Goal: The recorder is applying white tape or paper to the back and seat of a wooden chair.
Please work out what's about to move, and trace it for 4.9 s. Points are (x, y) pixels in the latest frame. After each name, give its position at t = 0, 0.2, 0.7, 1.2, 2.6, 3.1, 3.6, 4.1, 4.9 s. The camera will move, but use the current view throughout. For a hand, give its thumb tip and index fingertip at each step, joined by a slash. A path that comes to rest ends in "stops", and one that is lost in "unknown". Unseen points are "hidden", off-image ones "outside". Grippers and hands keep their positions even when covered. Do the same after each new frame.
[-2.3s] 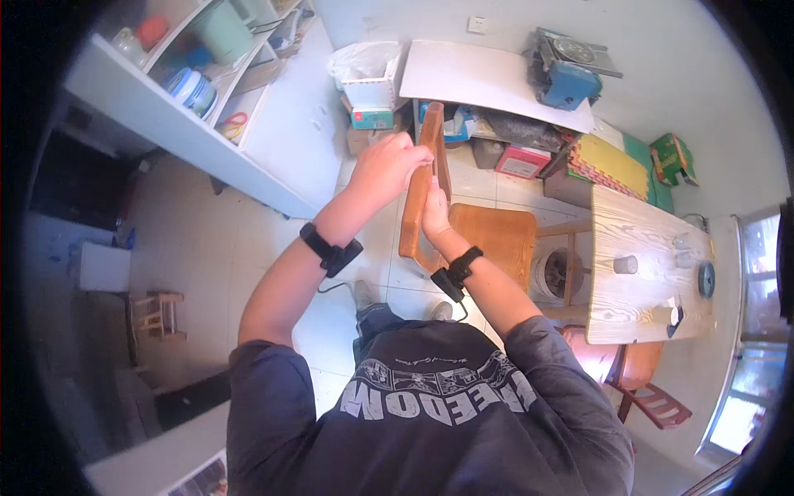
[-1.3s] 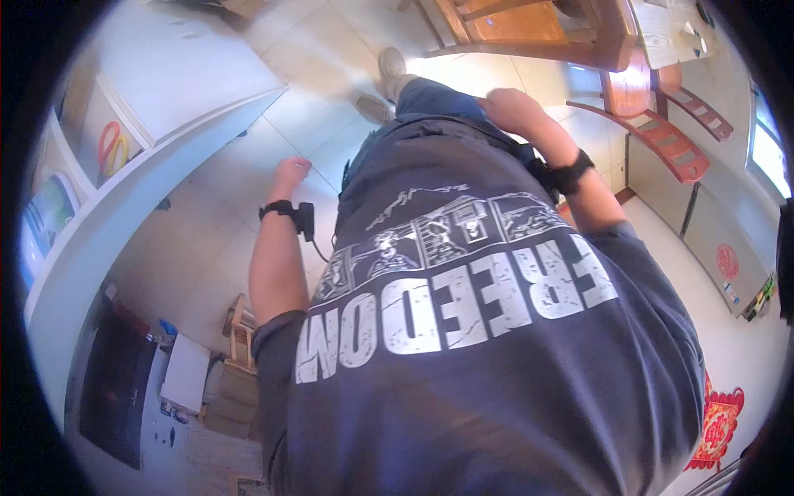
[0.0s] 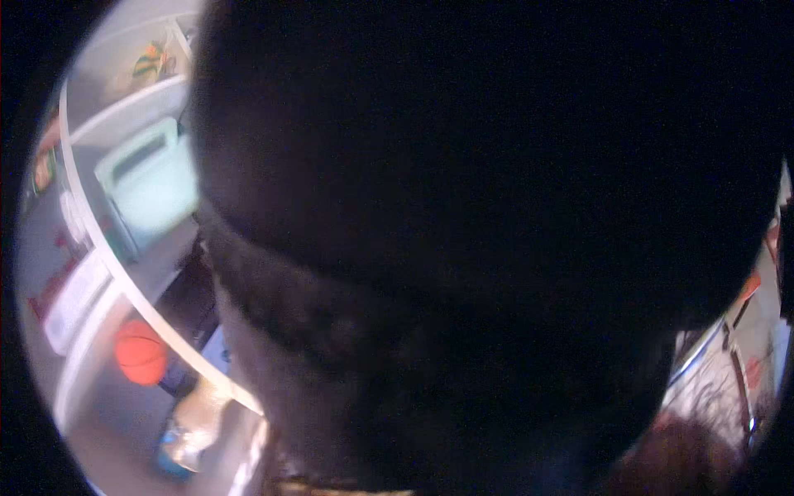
left hand: outside outside outside (696, 33)/(697, 24) (624, 28)/(644, 41) (660, 82)/(674, 99) (692, 130)/(701, 146) (693, 150)/(701, 166) (689, 157)/(695, 175)
right hand: (582, 137)/(584, 150) (572, 129)/(574, 140) (551, 122)/(553, 133) (560, 139)/(558, 150) (610, 86)/(629, 92) (636, 111)/(649, 117) (663, 180)/(678, 185) (664, 196)/(678, 198) (662, 188)/(678, 192)

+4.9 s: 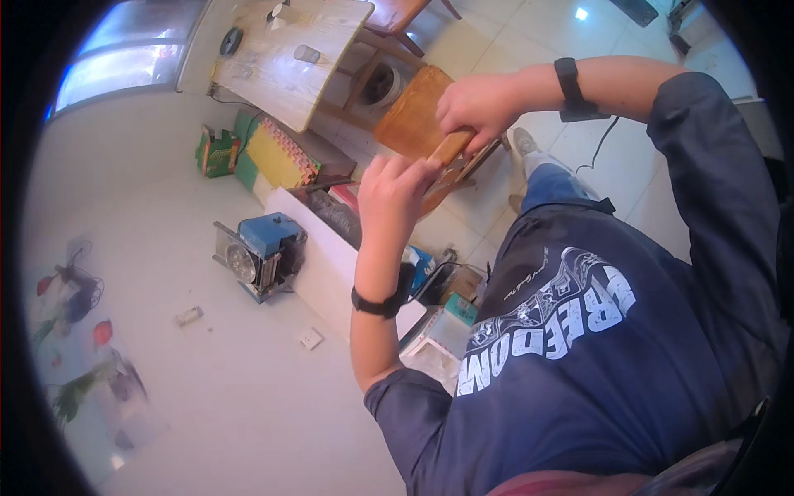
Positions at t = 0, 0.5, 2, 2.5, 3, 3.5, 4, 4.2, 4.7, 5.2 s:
left hand: (432, 176)/(436, 166) (438, 151)/(440, 141) (404, 204)/(405, 196) (405, 208)/(405, 203) (403, 208)/(404, 200) (401, 203)/(404, 193) (390, 216)/(390, 204) (390, 232)/(390, 221) (365, 245)/(359, 237) (341, 254)/(334, 249)
right hand: (477, 155)/(464, 134) (466, 152)/(452, 134) (466, 151)/(450, 133) (464, 160)/(450, 140) (464, 162)/(453, 145) (459, 163)/(448, 145) (442, 181)/(433, 165) (434, 200)/(426, 183) (406, 216)/(403, 199) (391, 218)/(391, 199)

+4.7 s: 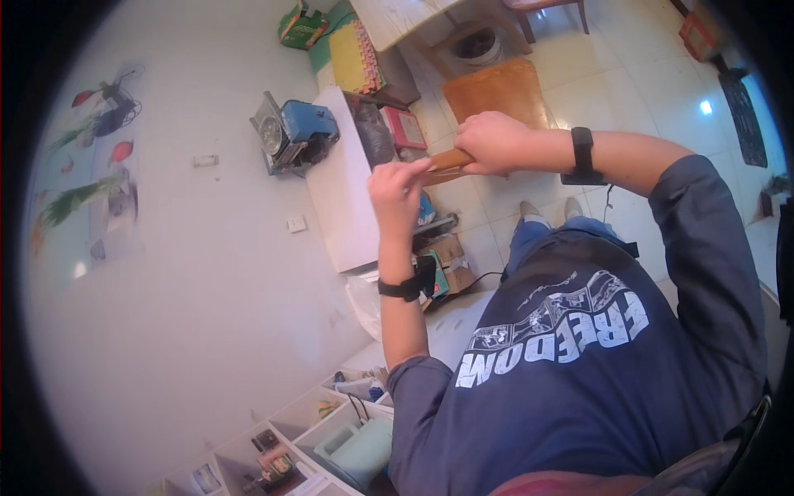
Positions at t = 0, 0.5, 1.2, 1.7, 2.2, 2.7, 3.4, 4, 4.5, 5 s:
left hand: (420, 173)/(420, 163) (391, 169)/(387, 161) (367, 179)/(362, 176) (379, 185)/(376, 183) (393, 193)/(392, 192) (395, 194)/(392, 191) (390, 191)/(389, 186) (382, 185)/(380, 183) (390, 191)/(386, 186) (390, 189)/(388, 187)
right hand: (470, 169)/(476, 153) (457, 163)/(465, 147) (455, 156)/(460, 139) (471, 166)/(472, 149) (483, 183)/(484, 164) (486, 185)/(487, 167) (478, 179)/(482, 161) stops

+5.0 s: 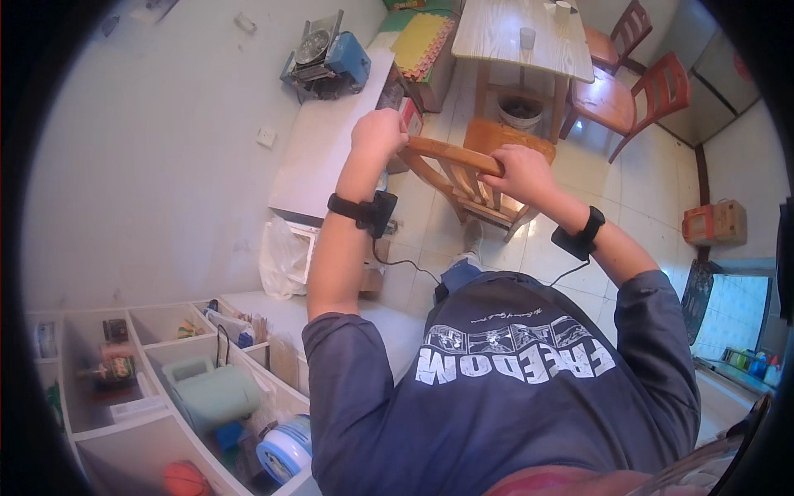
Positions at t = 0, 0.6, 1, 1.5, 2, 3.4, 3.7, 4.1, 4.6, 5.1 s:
left hand: (400, 138)/(399, 136) (396, 140)/(395, 137) (389, 168)/(388, 166) (373, 129)/(377, 121) (395, 138)/(388, 124) (445, 263)/(447, 267) (478, 278)/(474, 285) (527, 242)/(527, 236) (532, 162)/(535, 166) (528, 135)/(536, 148)
right hand: (487, 178)/(498, 165) (486, 177)/(495, 165) (484, 175)/(493, 161) (483, 175)/(495, 164) (481, 174)/(492, 163) (531, 123)/(509, 124) (611, 226)/(607, 219) (642, 292)/(639, 302) (639, 227)/(641, 239) (644, 190)/(644, 196)

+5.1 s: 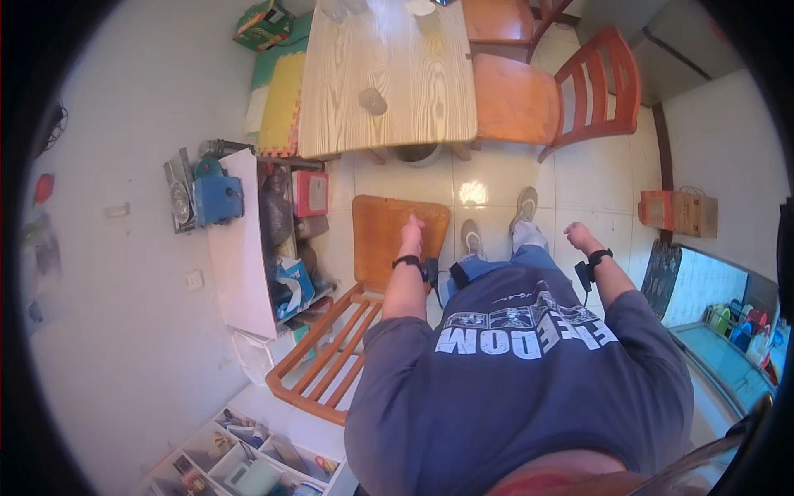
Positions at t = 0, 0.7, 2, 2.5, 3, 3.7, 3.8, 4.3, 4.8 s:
white paper roll: (422, 6) (422, 6) (445, 74) (454, 78) (442, 86) (421, 41) (422, 39) (429, 33) (429, 33)
white tissue piece: hidden hidden hidden (456, 128) (462, 140) (464, 254) (476, 259) (492, 296) (356, 413)
left hand: (411, 213)/(423, 222) (421, 232)/(433, 243) (430, 95)/(406, 70) (446, 112)/(444, 119) (440, 125)/(439, 134) (451, 247)/(447, 259) (465, 258)/(462, 268) (481, 306)/(481, 309) (362, 411)/(354, 415)
right hand: (564, 225)/(564, 231) (522, 133)/(528, 151) (460, 83)/(427, 81) (471, 87)/(438, 83) (456, 90)/(423, 88) (416, 49)/(406, 27) (391, 38)/(382, 18) (394, 192)/(378, 195) (409, 297)/(401, 298)

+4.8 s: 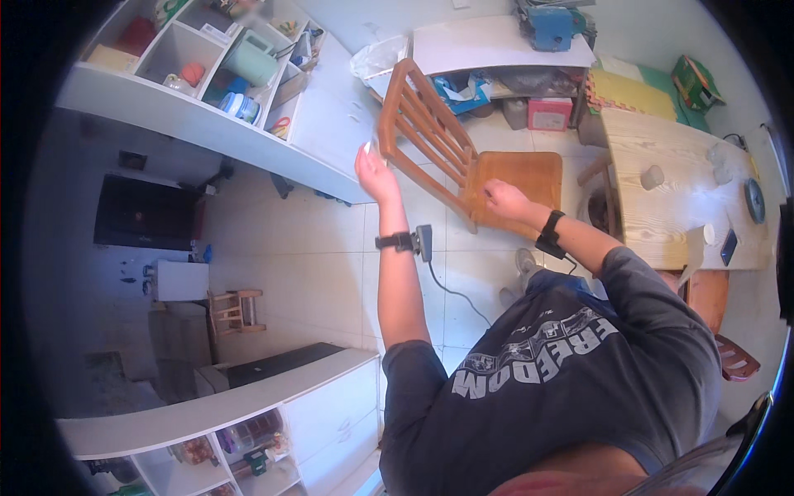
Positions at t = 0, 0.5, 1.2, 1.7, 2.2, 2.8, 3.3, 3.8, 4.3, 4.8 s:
white tissue piece: (368, 148) (387, 145) (397, 94) (399, 92) (396, 91) (403, 73) (411, 69) (396, 89) (392, 117) (397, 90)
left hand: (373, 154)/(364, 146) (407, 164)/(379, 144) (407, 116)/(390, 88) (406, 94)/(386, 76) (401, 100)/(384, 89) (407, 78)/(396, 82) (412, 77)/(403, 85) (397, 102)/(385, 80) (393, 128)/(377, 103) (401, 95)/(383, 79)
right hand: (489, 201)/(487, 194) (409, 120)/(413, 100) (402, 111)/(404, 104) (403, 109)/(405, 105) (398, 115)/(401, 109) stops

